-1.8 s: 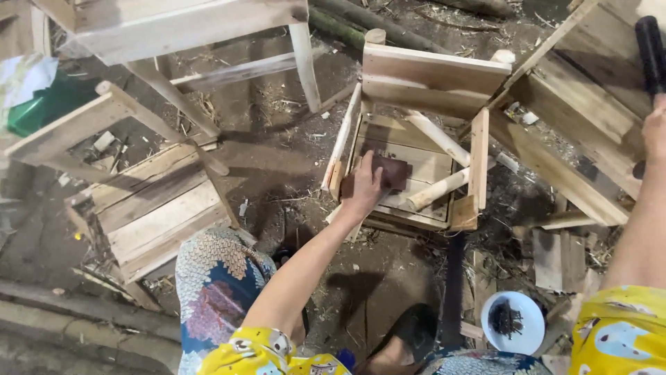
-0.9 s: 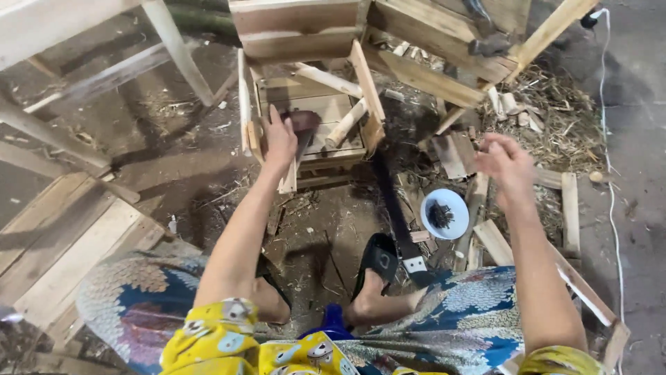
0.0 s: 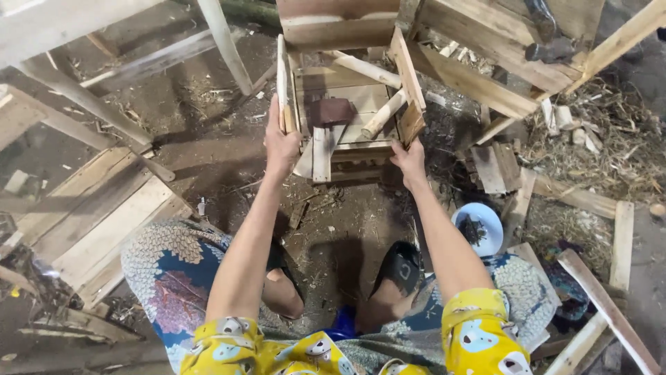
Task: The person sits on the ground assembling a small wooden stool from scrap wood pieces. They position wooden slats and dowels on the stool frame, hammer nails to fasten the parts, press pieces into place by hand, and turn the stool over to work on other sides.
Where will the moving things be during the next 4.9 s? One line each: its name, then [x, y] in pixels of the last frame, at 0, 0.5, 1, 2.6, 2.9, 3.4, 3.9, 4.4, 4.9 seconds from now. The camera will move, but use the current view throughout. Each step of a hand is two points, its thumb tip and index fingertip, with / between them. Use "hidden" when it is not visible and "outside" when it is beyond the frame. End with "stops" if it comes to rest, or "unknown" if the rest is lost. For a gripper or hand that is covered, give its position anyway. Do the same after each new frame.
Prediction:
small wooden chair with armrests: [346, 92] [339, 88] [343, 77] stops
pale wooden dowel: [366, 69] [366, 69] [366, 69] [336, 89] [364, 79] [374, 127] [371, 171] [370, 164] [360, 162]
left hand: [297, 136]/[276, 91] [280, 122]/[271, 75] [326, 126]/[332, 102] [308, 122]/[321, 100] [328, 130]/[326, 108] [330, 121]/[325, 97] [351, 141]/[341, 116] [366, 164]/[375, 140] [359, 162]/[364, 133]
right hand: [392, 142]/[408, 132] [376, 144]/[394, 138] [360, 149]/[364, 151] [327, 95]/[327, 85] [352, 81]/[357, 72] [393, 118]/[364, 136] [387, 156]/[363, 181] [366, 191]/[362, 177] [366, 179]/[358, 194]

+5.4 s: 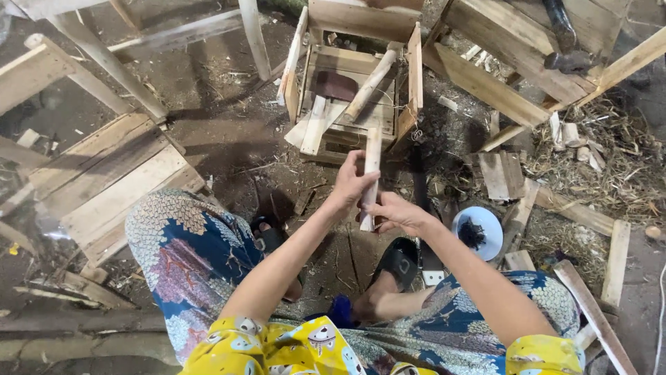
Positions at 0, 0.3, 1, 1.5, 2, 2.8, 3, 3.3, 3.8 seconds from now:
pale wooden dowel: [370, 179] [364, 180] [379, 176] [387, 200] [383, 227] [369, 230] [376, 228] [398, 217] [446, 171]
left hand: [384, 173]/[374, 154] [368, 156]/[370, 160] [381, 170]/[385, 143] [400, 204]/[390, 169] [391, 228]/[387, 219] [378, 231]/[373, 224] [384, 230]/[379, 223] [410, 219]/[399, 202] [356, 154]/[350, 139]
right hand: [361, 209]/[363, 202] [363, 207]/[365, 210] [395, 157]/[391, 164] [389, 175]/[389, 181] [378, 207]/[387, 212] [437, 158]/[432, 155] [438, 161]/[434, 157] [396, 179]/[411, 167] [435, 147]/[446, 144]

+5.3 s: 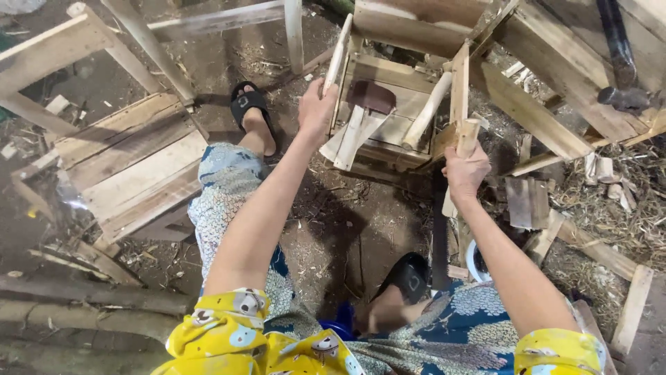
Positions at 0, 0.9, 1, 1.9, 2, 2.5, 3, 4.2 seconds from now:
pale wooden dowel: [460, 167] [463, 181] [462, 181] [438, 170] [435, 179] [471, 183] [630, 227] [524, 219]
dark red sandpaper piece: [373, 98] [373, 98] [373, 98] [380, 103] [377, 96] [433, 198] hidden hidden
bunch of short flat wooden slats: [351, 138] [342, 143] [346, 135] [334, 142] [347, 129] [451, 167] [602, 209] [492, 221]
left hand: [335, 86]/[325, 79] [384, 128]/[387, 100] [382, 143]/[376, 108] [371, 116]/[377, 100] [367, 116]/[376, 91] [460, 151]/[448, 157] [409, 242]/[409, 215] [452, 250]/[468, 245]
right hand: [452, 148]/[454, 150] [444, 163]/[450, 163] [445, 162]/[452, 162] [412, 157]/[417, 150] [409, 165]/[412, 154] [449, 163]/[456, 153] [652, 197]/[652, 180] [515, 203]/[517, 193]

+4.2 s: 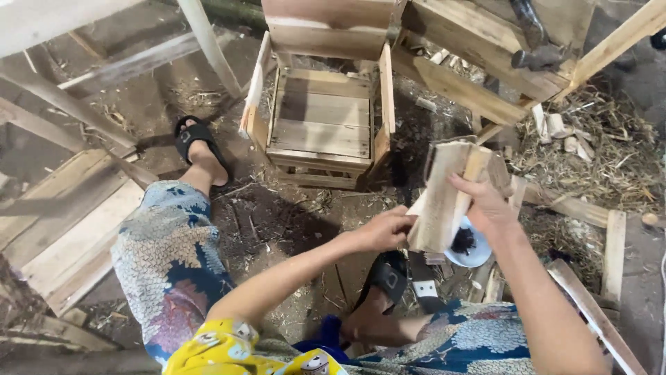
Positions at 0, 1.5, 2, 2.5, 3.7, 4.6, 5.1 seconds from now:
small wooden chair with armrests: [325, 96] [325, 96] [325, 96] [325, 96] [325, 96] [314, 60] [298, 6]
small armless wooden chair: [60, 224] [60, 224] [68, 212] [102, 210] [94, 218] [83, 216] [83, 216]
pale wooden dowel: [466, 190] [408, 191] [392, 196] [385, 197] [378, 220] [390, 215] [390, 215]
bunch of short flat wooden slats: [440, 198] [383, 205] [362, 211] [356, 210] [358, 222] [369, 215] [369, 215]
left hand: [406, 234]/[420, 227] [306, 217]/[308, 188] [25, 261]/[11, 270] [88, 252]/[79, 255] [67, 262]/[56, 269] [258, 93]/[253, 79] [258, 67]/[258, 64]
right hand: [453, 176]/[456, 166] [394, 178]/[400, 173] [381, 183]/[383, 178] [375, 182]/[377, 179] [381, 181]/[401, 183] [362, 117]/[366, 94] [355, 80]/[355, 74]

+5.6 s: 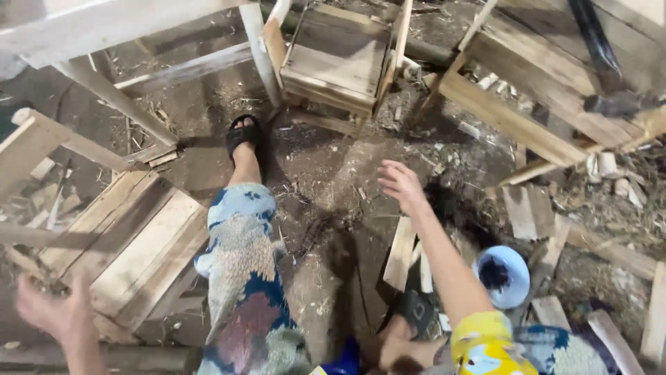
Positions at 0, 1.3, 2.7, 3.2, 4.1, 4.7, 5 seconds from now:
small armless wooden chair: [125, 242] [149, 175] [385, 218] [382, 202] [374, 194] [386, 200] [386, 199]
left hand: [81, 275]/[27, 276] [68, 177]/[99, 160] [351, 227]/[345, 198] [328, 186]/[326, 185] [323, 180]/[323, 164] [320, 202]/[329, 204] [330, 230]/[326, 209]
right hand: [390, 169]/[384, 163] [471, 231]/[468, 231] [426, 230]/[439, 223] [426, 215]/[443, 199] [421, 208]/[430, 198] [442, 213]/[443, 209] [442, 215]/[432, 218]

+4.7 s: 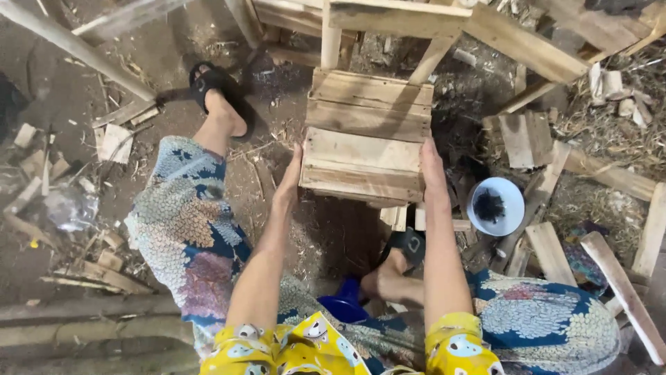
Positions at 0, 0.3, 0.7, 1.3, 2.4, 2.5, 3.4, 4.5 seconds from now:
small armless wooden chair: [367, 133] [368, 134] [367, 130] [367, 135] [371, 133] [368, 131] [333, 144] [341, 124]
left hand: [297, 141]/[309, 146] [314, 172]/[309, 153] [313, 169]/[303, 150] [296, 147]/[300, 130] [308, 135]/[312, 119] [305, 133]/[306, 117] [310, 135]/[330, 138] [287, 138]/[274, 121]
right hand: [425, 139]/[428, 137] [425, 141]/[417, 149] [415, 150]/[421, 142] [416, 152]/[431, 134] [429, 147]/[432, 132] [404, 155]/[426, 130] [250, 227]/[272, 155] [393, 150]/[408, 123]

